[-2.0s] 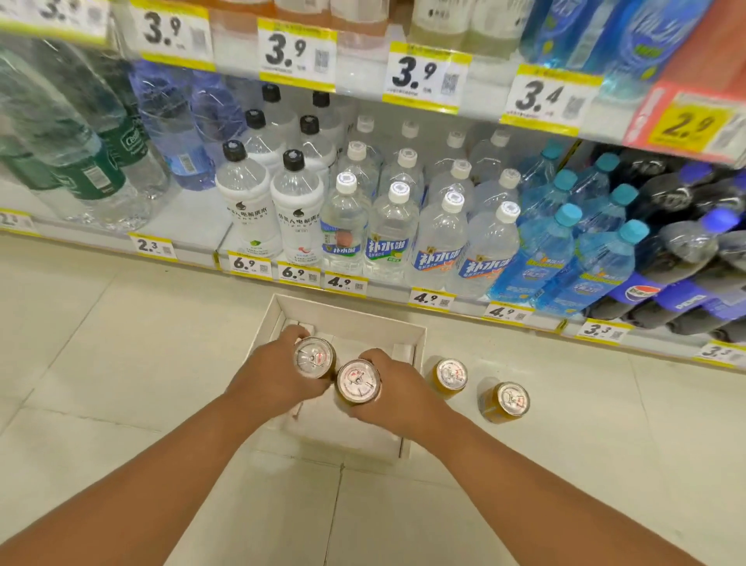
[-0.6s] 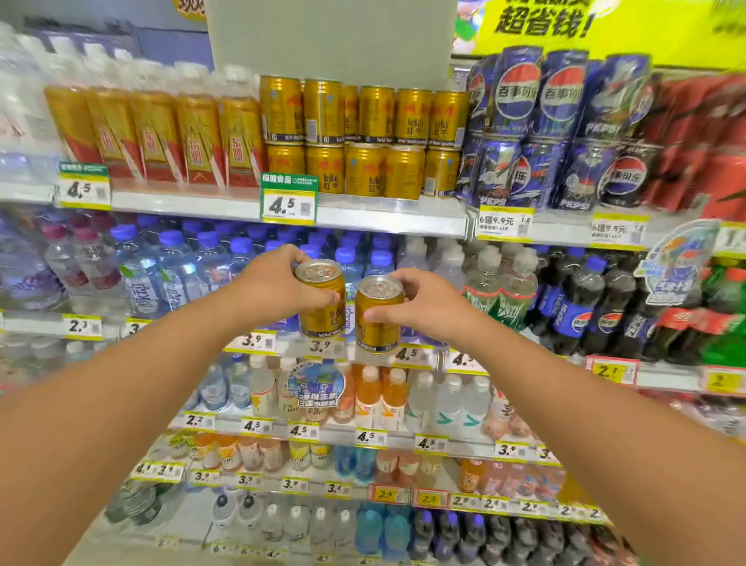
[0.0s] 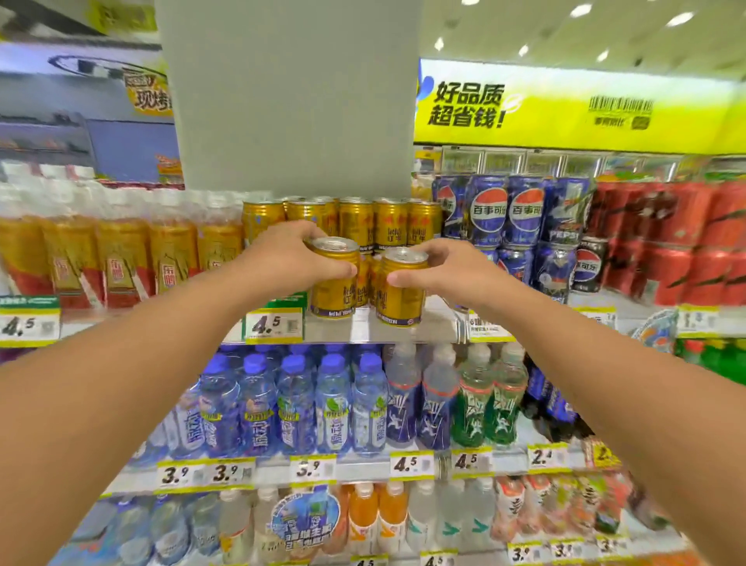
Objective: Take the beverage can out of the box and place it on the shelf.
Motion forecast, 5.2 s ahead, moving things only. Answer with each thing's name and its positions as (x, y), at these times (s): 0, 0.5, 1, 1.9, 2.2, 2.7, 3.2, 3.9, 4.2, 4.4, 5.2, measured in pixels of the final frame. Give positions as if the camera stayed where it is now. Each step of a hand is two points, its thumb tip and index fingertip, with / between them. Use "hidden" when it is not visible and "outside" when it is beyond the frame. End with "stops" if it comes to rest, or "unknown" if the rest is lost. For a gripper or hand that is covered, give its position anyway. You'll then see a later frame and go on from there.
gold Red Bull can: (333, 278) (347, 229) (357, 221) (369, 224) (369, 225) (364, 227) (350, 232) stops
gold Red Bull can: (401, 286) (424, 236) (432, 263) (424, 285) (424, 285) (421, 283) (427, 280) stops
left hand: (365, 269)/(335, 245) (379, 211)/(335, 192) (389, 203)/(350, 193) (374, 217)/(360, 225) (376, 216)/(356, 221) (371, 241)/(354, 191) (347, 312)/(342, 264) (384, 407)/(364, 351) (420, 519)/(381, 452) outside/(386, 518) outside
right hand: (388, 278)/(401, 263) (405, 220)/(424, 195) (420, 243)/(425, 238) (419, 264)/(425, 263) (416, 271)/(422, 266) (414, 271)/(430, 255) (423, 302)/(435, 252) (443, 410)/(447, 355) (469, 509)/(464, 443) outside/(455, 508) outside

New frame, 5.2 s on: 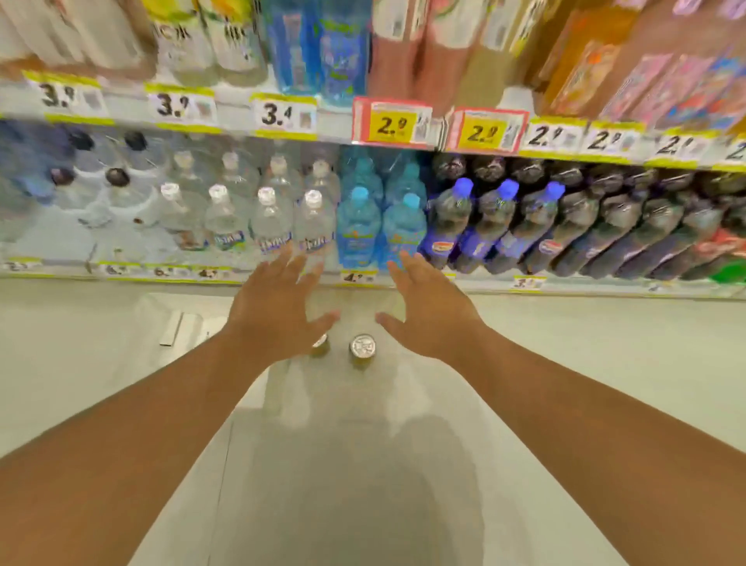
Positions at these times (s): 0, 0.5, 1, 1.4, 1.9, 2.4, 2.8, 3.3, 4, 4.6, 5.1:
gold Red Bull can: (318, 344) (318, 344) (320, 338) (315, 337) (313, 295) hidden hidden hidden hidden hidden hidden
gold Red Bull can: (362, 351) (362, 351) (359, 349) (363, 349) (376, 305) hidden hidden hidden hidden hidden hidden
left hand: (340, 309)/(321, 257) (337, 349)/(324, 311) (329, 350)/(319, 312) (332, 348)/(310, 329) (336, 310)/(314, 283) unknown
right hand: (376, 310)/(392, 255) (353, 354)/(364, 315) (350, 361)/(363, 321) (349, 365)/(364, 337) (357, 324)/(374, 294) unknown

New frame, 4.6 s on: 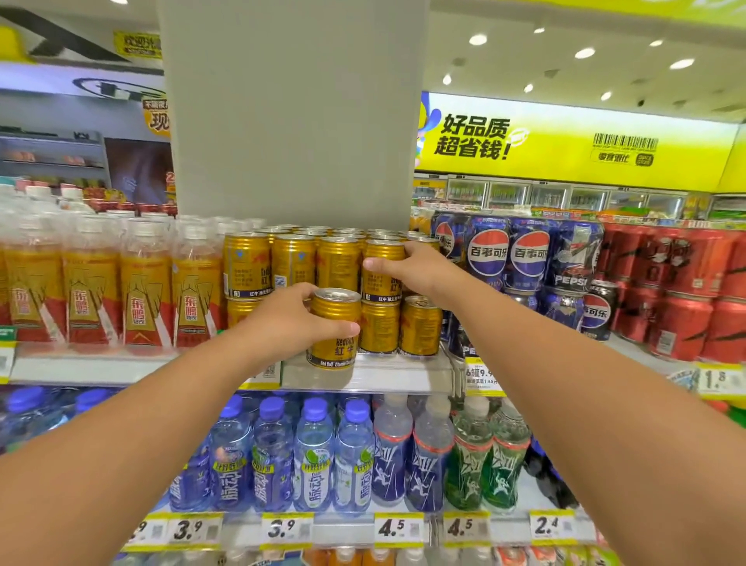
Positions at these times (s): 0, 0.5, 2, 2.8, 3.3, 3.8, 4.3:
gold Red Bull can: (333, 328) (337, 329) (425, 291) (428, 268) (426, 273) (428, 278) (432, 281)
left hand: (363, 325)/(339, 294) (366, 325)/(340, 297) (352, 348)/(333, 310) (352, 369)/(330, 318) (356, 368)/(336, 316) (360, 363)/(337, 318) (373, 373)/(346, 326)
right hand: (361, 259)/(378, 250) (394, 265)/(424, 251) (392, 289)/(425, 262) (406, 259)/(443, 239) (401, 272)/(443, 251) (408, 301)/(443, 285) (416, 376)/(426, 321)

